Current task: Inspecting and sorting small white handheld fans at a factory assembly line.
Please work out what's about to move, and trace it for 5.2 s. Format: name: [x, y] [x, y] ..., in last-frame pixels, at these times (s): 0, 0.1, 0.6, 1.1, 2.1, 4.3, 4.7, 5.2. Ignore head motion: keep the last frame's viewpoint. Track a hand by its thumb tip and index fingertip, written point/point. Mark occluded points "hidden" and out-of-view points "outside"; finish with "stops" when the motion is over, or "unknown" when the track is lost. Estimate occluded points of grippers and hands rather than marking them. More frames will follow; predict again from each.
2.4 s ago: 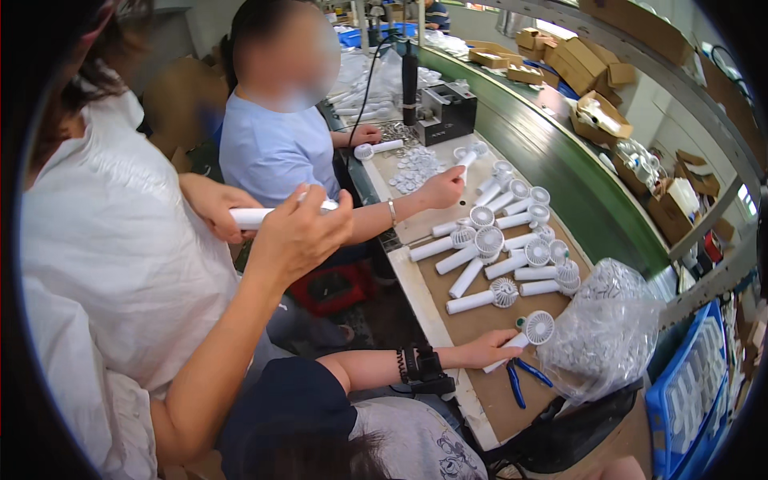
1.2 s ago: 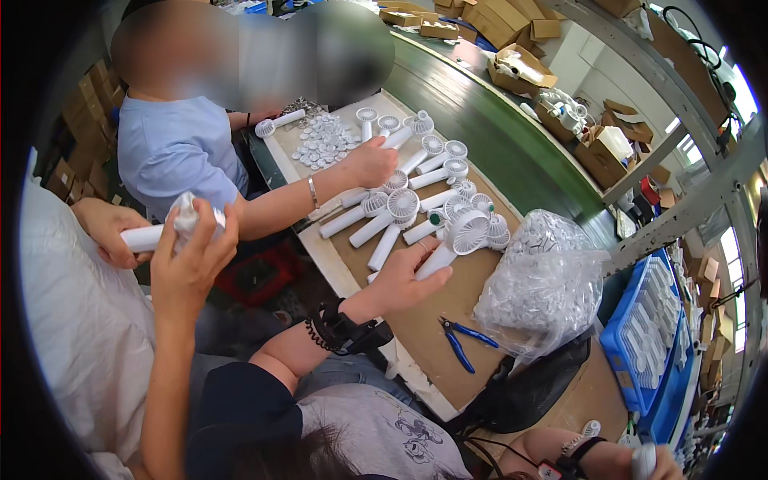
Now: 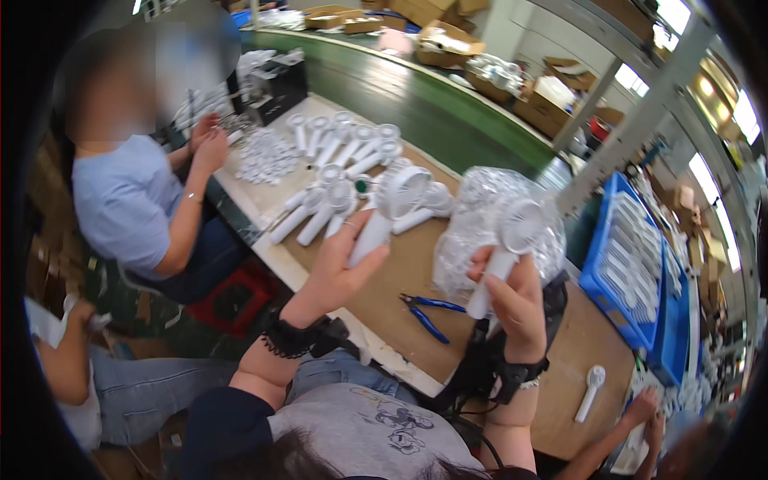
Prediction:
white handheld fan: [389, 209] [396, 212] [410, 222] [423, 228] [429, 231] [454, 233] [453, 236] [447, 237]
left hand: [386, 251]/[382, 214] [389, 252]/[388, 218] [396, 242]/[422, 236] [393, 224]/[444, 241] [408, 230]/[453, 247] [451, 254]/[468, 240] [447, 254]/[462, 244] [442, 255]/[454, 228]
right hand: [491, 280]/[501, 232] [485, 278]/[501, 227] [481, 270]/[532, 220] [482, 275]/[519, 224] [493, 269]/[530, 221] [504, 272]/[519, 226] [501, 277]/[530, 223] [502, 276]/[537, 222]

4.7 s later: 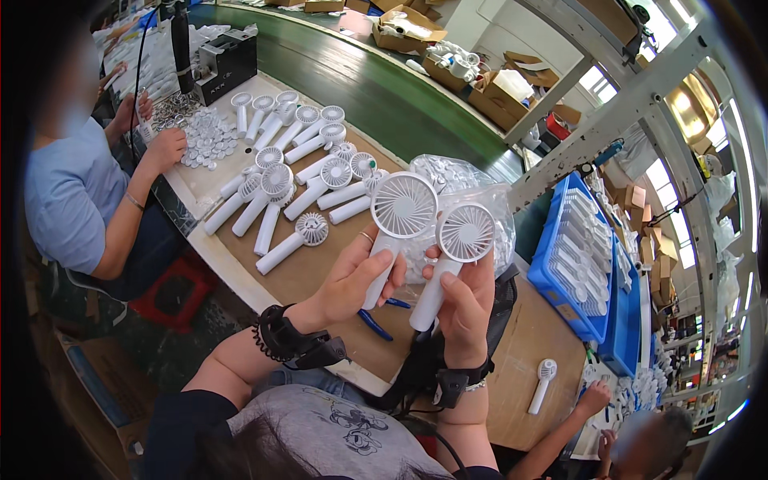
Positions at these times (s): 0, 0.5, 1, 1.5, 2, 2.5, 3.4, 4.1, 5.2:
white handheld fan: [392, 230] [386, 231] [378, 228] [378, 232] [377, 235] [376, 233] [375, 229] [350, 210] [337, 213]
left hand: [386, 251]/[403, 239] [380, 251]/[394, 221] [374, 248]/[387, 217] [372, 242]/[390, 239] [373, 244]/[390, 242] [371, 242]/[388, 241] [372, 240]/[386, 236] [337, 210]/[371, 228] [324, 211]/[355, 231]

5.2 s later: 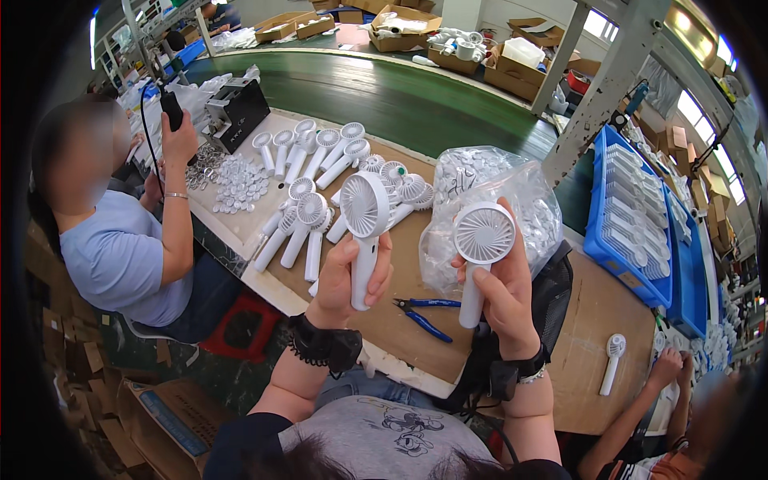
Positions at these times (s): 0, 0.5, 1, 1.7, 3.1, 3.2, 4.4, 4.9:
white handheld fan: [365, 234] [363, 235] [359, 236] [381, 232] [413, 245] stops
left hand: [351, 235]/[388, 247] [346, 239]/[385, 249] [338, 239]/[379, 252] [372, 241]/[403, 242] [424, 267]/[427, 247] [412, 260]/[426, 248] stops

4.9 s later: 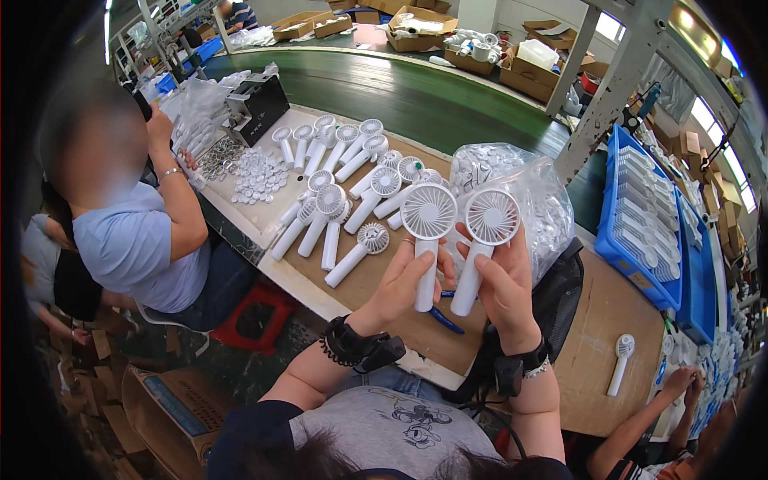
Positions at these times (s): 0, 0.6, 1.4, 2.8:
white handheld fan: [427, 238] [429, 235] [370, 205] [297, 174]
white handheld fan: [484, 241] [481, 240] [416, 206] [312, 177]
left hand: [428, 250]/[442, 239] [445, 264]/[441, 239] [403, 248]/[378, 202] [298, 189]/[289, 169]
right hand: [481, 259]/[510, 198] [479, 257]/[507, 196] [465, 268]/[497, 198] [468, 271]/[480, 214]

